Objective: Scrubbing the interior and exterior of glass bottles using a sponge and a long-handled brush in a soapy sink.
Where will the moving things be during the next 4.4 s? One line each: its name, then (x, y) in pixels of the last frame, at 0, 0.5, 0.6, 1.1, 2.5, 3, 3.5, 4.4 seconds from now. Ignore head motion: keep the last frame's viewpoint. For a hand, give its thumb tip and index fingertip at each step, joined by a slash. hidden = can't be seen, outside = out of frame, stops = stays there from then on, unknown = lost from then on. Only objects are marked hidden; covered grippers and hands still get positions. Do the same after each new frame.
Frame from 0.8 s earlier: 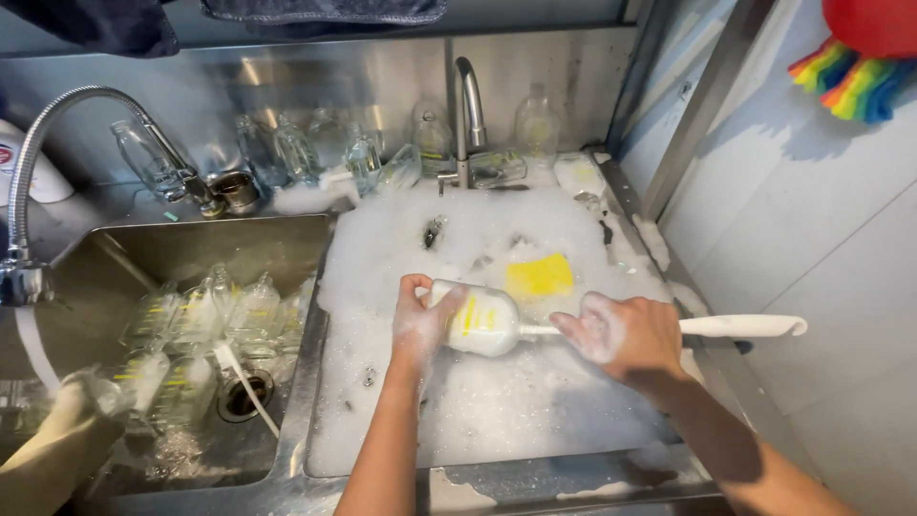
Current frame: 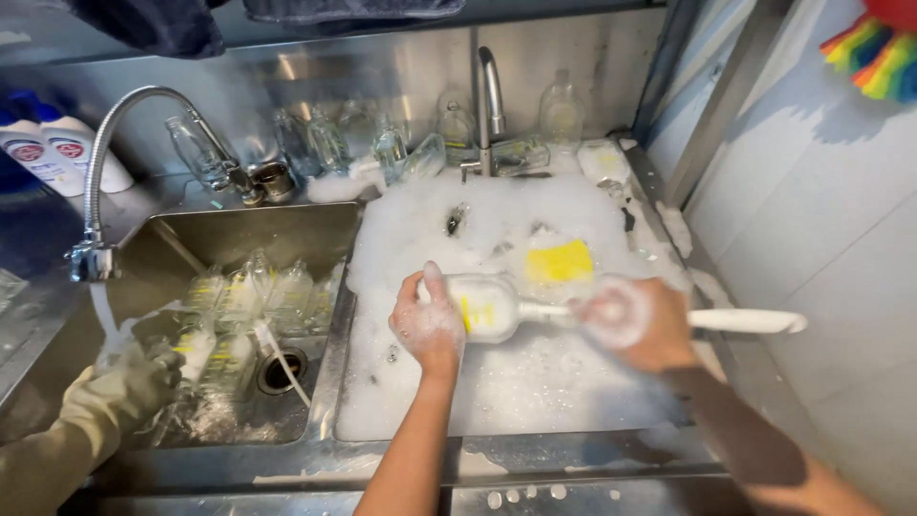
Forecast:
soapy glass bottle with yellow print: (476, 308) (447, 311) (469, 308) (445, 300) (461, 288) (470, 294) (473, 289) (451, 319)
white long-handled bottle brush: (659, 317) (652, 302) (642, 321) (655, 303) (629, 328) (637, 317) (645, 319) (658, 300)
left hand: (431, 266)/(432, 277) (405, 276)/(409, 289) (424, 273)/(426, 287) (427, 274)/(400, 284) (466, 271)/(418, 271) (459, 275)/(427, 286) (450, 279)/(428, 289) (407, 280)/(420, 300)
right hand: (575, 312)/(613, 318) (590, 298)/(612, 301) (567, 316)/(589, 317) (575, 322)/(585, 319) (547, 334)/(561, 322) (557, 319)/(563, 314) (558, 312)/(566, 312) (589, 305)/(609, 313)

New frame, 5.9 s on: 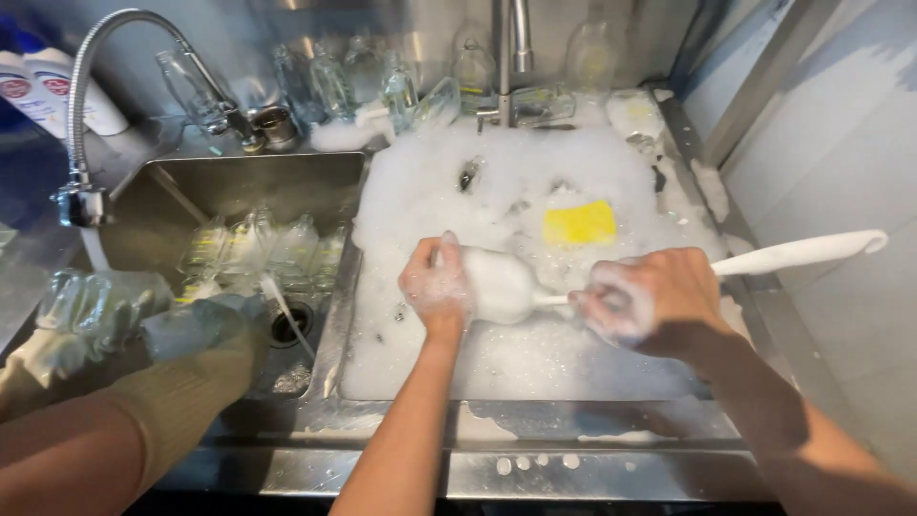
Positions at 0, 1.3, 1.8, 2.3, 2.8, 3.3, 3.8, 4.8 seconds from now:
soapy glass bottle with yellow print: (489, 284) (472, 275) (495, 259) (459, 257) (489, 251) (482, 263) (493, 244) (418, 227)
white long-handled bottle brush: (695, 274) (722, 274) (694, 283) (688, 275) (687, 284) (671, 279) (672, 293) (606, 311)
left hand: (440, 234)/(451, 258) (423, 235)/(440, 249) (471, 247)/(462, 238) (450, 228)/(431, 224) (469, 227)/(445, 216) (456, 227)/(441, 224) (456, 225)/(441, 227) (422, 223)/(442, 215)
right hand: (596, 284)/(616, 296) (620, 259)/(648, 278) (589, 280)/(614, 285) (611, 288)/(624, 283) (593, 271)/(603, 271) (578, 277)/(591, 281) (582, 273)/(599, 276) (525, 298)/(531, 290)

